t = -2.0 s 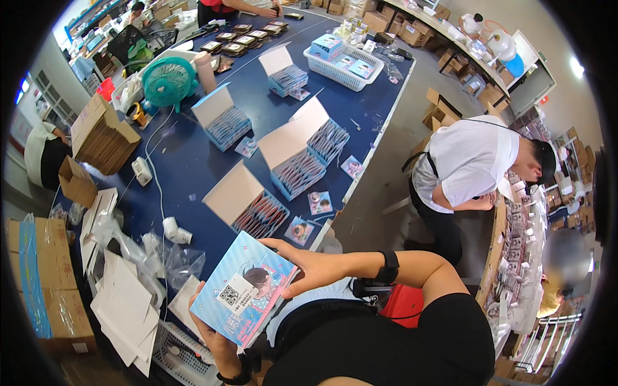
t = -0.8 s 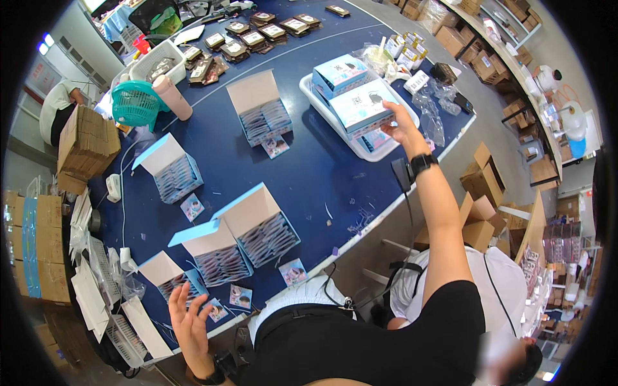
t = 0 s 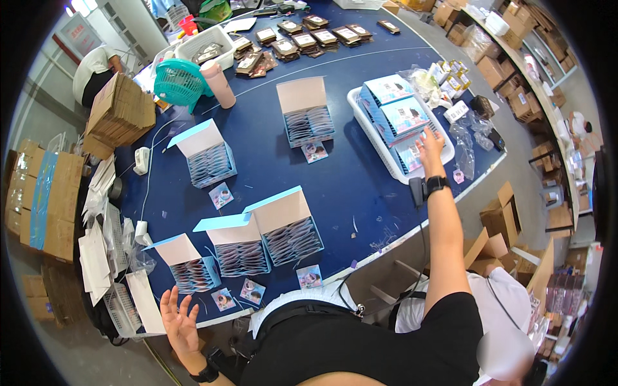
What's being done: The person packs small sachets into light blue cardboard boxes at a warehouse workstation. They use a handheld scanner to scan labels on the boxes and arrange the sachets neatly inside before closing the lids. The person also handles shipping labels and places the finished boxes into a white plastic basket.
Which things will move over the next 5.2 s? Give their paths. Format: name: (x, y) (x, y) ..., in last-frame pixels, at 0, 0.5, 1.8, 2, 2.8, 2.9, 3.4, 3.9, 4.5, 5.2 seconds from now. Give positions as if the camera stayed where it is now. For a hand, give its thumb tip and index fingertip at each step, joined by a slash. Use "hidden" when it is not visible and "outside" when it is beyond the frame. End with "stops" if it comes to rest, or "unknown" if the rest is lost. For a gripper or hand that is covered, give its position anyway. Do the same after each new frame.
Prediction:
left hand: (180, 316)/(166, 289) (160, 308)/(155, 285) (183, 311)/(196, 290) (194, 316)/(208, 297) (167, 307)/(166, 297) (177, 303)/(171, 287) (198, 280)/(183, 253) (197, 286)/(177, 253) (192, 285)/(172, 263) (187, 289)/(189, 282)
right hand: (421, 128)/(432, 130) (341, 279)/(338, 265) outside outside (325, 383)/(326, 383) (310, 374)/(312, 374) (284, 371)/(284, 370) (276, 368)/(278, 367) (248, 346)/(245, 343) (205, 299)/(196, 290)

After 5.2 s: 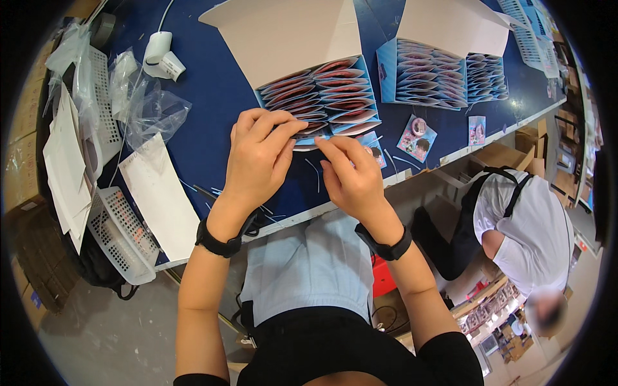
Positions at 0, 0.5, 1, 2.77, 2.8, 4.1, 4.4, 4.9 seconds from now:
left hand: (288, 141)/(301, 123) (281, 138)/(296, 118) (281, 139)/(295, 119) (264, 137)/(290, 113) stops
right hand: (330, 160)/(321, 139) (324, 157)/(318, 135) (320, 156)/(312, 125) (317, 148)/(311, 113) (317, 148)/(311, 111) (314, 143)/(308, 104) (316, 140)/(307, 103) (315, 140)/(301, 101)

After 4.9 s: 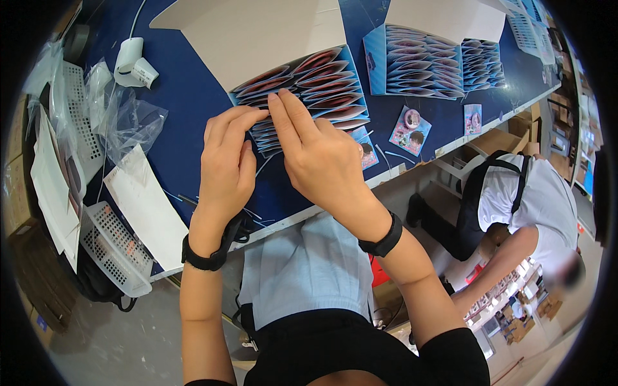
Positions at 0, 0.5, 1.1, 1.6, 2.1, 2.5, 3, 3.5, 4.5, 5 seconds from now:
small light blue sachet: hidden hidden hidden (287, 79) (357, 70) (357, 155) (345, 129) hidden hidden hidden
left hand: (243, 145)/(264, 113) (243, 147)/(261, 117) (253, 146)/(259, 106) (283, 159)/(272, 106) (276, 156)/(270, 100) (273, 151)/(264, 94) (264, 148)/(262, 91) (258, 164)/(258, 105) (428, 299)/(453, 271) (433, 307)/(461, 288)
right hand: (299, 141)/(282, 100) (295, 135)/(279, 89) (377, 156)/(370, 136) (310, 96)/(297, 83) (318, 66)/(306, 53) (398, 168)/(394, 160) (373, 143)/(372, 130) (355, 136)/(354, 121) (390, 336)/(381, 328) (393, 325)/(372, 331)

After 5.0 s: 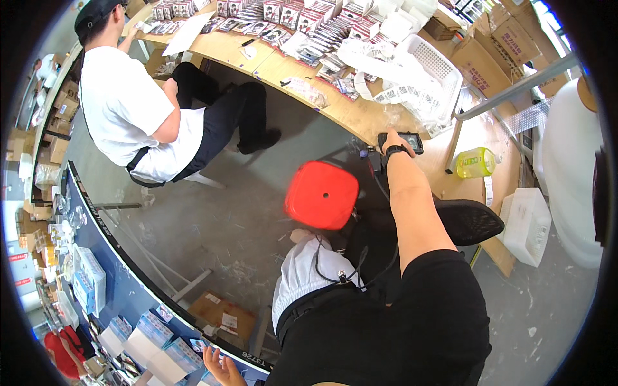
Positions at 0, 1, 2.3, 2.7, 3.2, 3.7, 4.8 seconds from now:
black handheld scanner: (402, 144) (227, 301) (225, 385) (221, 378) outside outside outside
left hand: (228, 356)/(207, 345) (234, 338)/(212, 323) outside outside outside outside outside
right hand: (393, 132)/(415, 155) (258, 307)/(205, 289) outside/(218, 379) outside/(217, 371) outside outside outside

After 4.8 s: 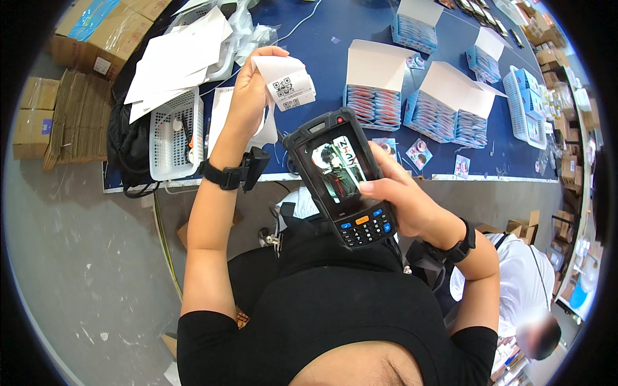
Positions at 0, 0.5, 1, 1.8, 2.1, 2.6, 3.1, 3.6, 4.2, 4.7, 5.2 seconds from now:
black handheld scanner: (340, 179) (344, 179) (341, 180) (335, 187) (331, 191) (350, 178) (391, 203) (416, 213) (429, 199) (454, 203) (461, 178)
curled strip of white QR labels: (284, 84) (278, 75) (284, 71) (283, 71) (282, 68) (265, 73) (295, 99) (309, 98) stops
left hand: (269, 62)/(283, 53) (266, 58)/(279, 48) (273, 53)/(286, 46) (266, 50)/(283, 44) (267, 49)/(282, 41) (252, 68)/(254, 47) (277, 99)/(290, 82) (271, 109)/(285, 79) (309, 154)/(316, 139) (309, 158)/(309, 141) (338, 121)/(338, 110)
right hand: (357, 187)/(342, 155) (360, 205)/(344, 151) (362, 217)/(339, 150) (351, 220)/(333, 163) (351, 231)/(330, 163) (367, 198)/(351, 147) (399, 209)/(397, 188) (422, 224)/(422, 199) (436, 204)/(430, 193) (461, 204)/(451, 195) (470, 177)/(454, 173)

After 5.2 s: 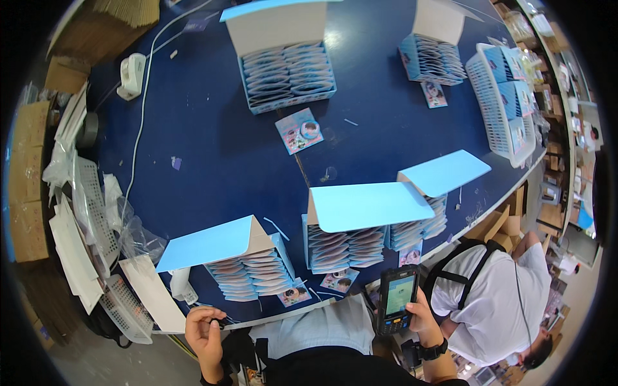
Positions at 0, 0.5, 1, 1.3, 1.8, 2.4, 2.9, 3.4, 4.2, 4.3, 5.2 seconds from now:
black handheld scanner: (398, 300) (412, 356) outside outside outside hidden hidden hidden hidden hidden hidden
curled strip of white QR labels: (182, 285) (182, 285) (182, 285) (182, 285) (182, 285) (182, 285) (178, 258) (162, 371) (171, 382) (170, 381) (134, 258)
left hand: (216, 322)/(210, 312) (253, 358)/(253, 349) outside/(362, 385) outside outside (231, 341)/(229, 332) (173, 256)/(178, 257) (143, 354)/(145, 339) (162, 350)/(179, 355) (162, 346)/(181, 353) (111, 258)/(118, 260)
right hand: (409, 306)/(394, 282) (429, 354)/(422, 342) outside (350, 383)/(347, 384) outside (369, 385)/(372, 385) (411, 346)/(418, 341) outside/(189, 371) (192, 369)/(182, 373) (198, 377)/(187, 378) unknown

